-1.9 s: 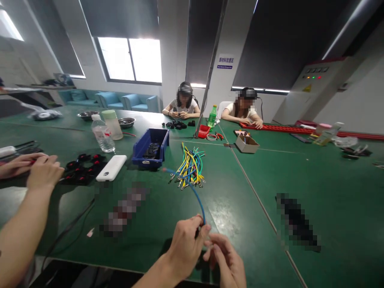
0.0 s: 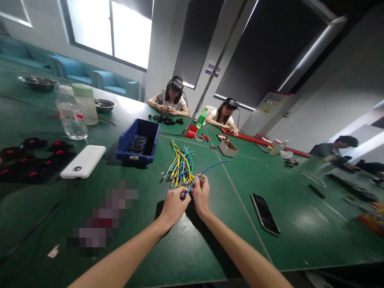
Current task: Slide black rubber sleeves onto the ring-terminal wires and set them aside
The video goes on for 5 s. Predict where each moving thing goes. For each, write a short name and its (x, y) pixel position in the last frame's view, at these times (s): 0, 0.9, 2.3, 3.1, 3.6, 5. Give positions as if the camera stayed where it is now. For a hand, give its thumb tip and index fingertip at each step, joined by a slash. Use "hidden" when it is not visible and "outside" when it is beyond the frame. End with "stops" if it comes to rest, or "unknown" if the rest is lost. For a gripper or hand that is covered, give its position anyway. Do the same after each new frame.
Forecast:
blue ring-terminal wire: (205, 170) (208, 172) (219, 167) (217, 166) (210, 166) (193, 169)
bunch of coloured wires: (181, 166) (181, 166) (186, 168) (188, 169) (185, 167) (182, 163)
left hand: (188, 196)/(192, 194) (193, 194)/(196, 195) (189, 162)/(187, 161) (196, 156)/(191, 157) (170, 175)/(169, 173) (184, 185)/(178, 181)
right hand: (198, 178)/(197, 179) (204, 177)/(201, 178) (216, 170)/(211, 170) (213, 170)/(209, 170) (210, 170)/(207, 171) (190, 169)/(189, 171)

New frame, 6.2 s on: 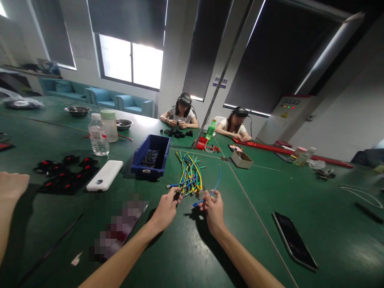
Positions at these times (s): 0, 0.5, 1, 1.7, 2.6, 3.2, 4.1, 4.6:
blue ring-terminal wire: (215, 186) (223, 192) (220, 195) (220, 195) (220, 194) (219, 195) (215, 196) (216, 195)
black rubber sleeve: (177, 195) (186, 196) (184, 198) (187, 199) (188, 198) (188, 199) (189, 203) (195, 196)
left hand: (176, 201)/(184, 191) (187, 196)/(192, 195) (185, 197)/(190, 197) (189, 200)/(192, 197) (189, 200)/(193, 197) (190, 201)/(193, 199) (194, 206)/(193, 197) (191, 199)/(190, 197)

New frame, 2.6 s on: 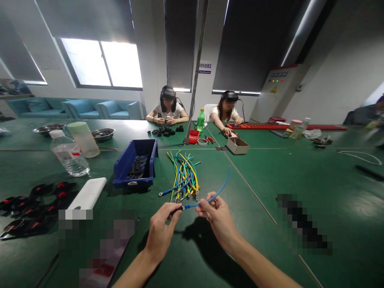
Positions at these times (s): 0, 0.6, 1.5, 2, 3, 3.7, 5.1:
black rubber sleeve: (178, 210) (179, 210) (181, 213) (186, 205) (188, 210) (187, 214) (189, 212)
left hand: (179, 212)/(183, 207) (181, 213)/(184, 208) (187, 217)/(185, 205) (181, 211)/(181, 206) (183, 214)/(182, 210) (180, 217)/(182, 216) (189, 216)/(187, 212)
right hand: (202, 200)/(208, 199) (199, 202)/(206, 202) (197, 205)/(202, 203) (199, 201)/(205, 199) (199, 203)/(204, 202) (195, 209)/(201, 205) (193, 207)/(201, 198)

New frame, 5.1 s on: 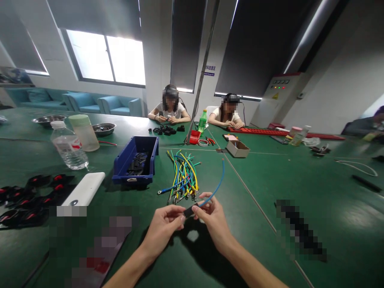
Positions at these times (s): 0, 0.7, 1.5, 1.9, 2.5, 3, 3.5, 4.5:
blue ring-terminal wire: (211, 196) (211, 195) (203, 189) (209, 192) (249, 171) (220, 175) (224, 173) (224, 172)
black rubber sleeve: (189, 212) (189, 214) (189, 212) (196, 219) (243, 190) (229, 192) (230, 190) (232, 188)
left hand: (188, 216)/(187, 212) (189, 216)/(186, 215) (188, 218)/(187, 213) (193, 230)/(196, 224) (201, 261)/(195, 269) (202, 268)/(195, 272) (175, 218)/(176, 211) (142, 164)/(142, 161)
right hand: (193, 206)/(201, 199) (193, 210)/(196, 191) (189, 208)/(195, 190) (199, 213)/(203, 202) (240, 186)/(243, 181) (227, 190)/(229, 182) (231, 189)/(231, 183) (223, 190)/(223, 194)

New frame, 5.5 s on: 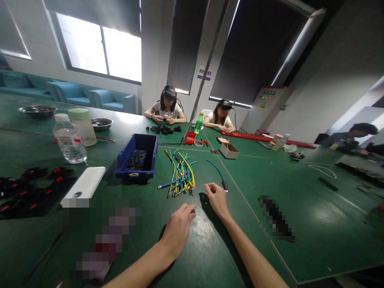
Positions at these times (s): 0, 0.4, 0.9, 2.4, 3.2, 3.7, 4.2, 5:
yellow ring-terminal wire: (191, 170) (188, 166) (192, 166) (218, 189) (219, 192) (216, 191) (221, 192) (218, 186)
black rubber sleeve: hidden hidden hidden (178, 197) (180, 198) (182, 199) (183, 199) (186, 197)
left hand: (192, 213)/(200, 207) (187, 209)/(193, 211) (180, 203)/(185, 201) (182, 198)/(184, 196) (183, 198)/(186, 197) stops
right hand: (206, 184)/(205, 190) (191, 171)/(193, 176) (193, 172)/(194, 177) (201, 190)/(204, 193) (199, 194)/(202, 197) (201, 191)/(204, 194) (199, 194)/(203, 197) (202, 189)/(204, 191)

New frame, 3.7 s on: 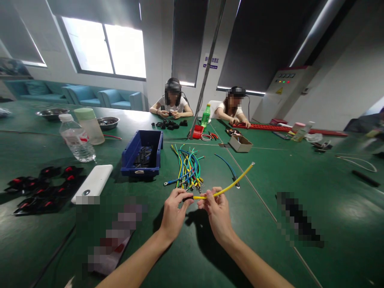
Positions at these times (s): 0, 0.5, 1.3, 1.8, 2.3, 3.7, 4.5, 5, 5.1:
black rubber sleeve: (188, 198) (189, 199) (193, 196) (193, 196) (195, 196) stops

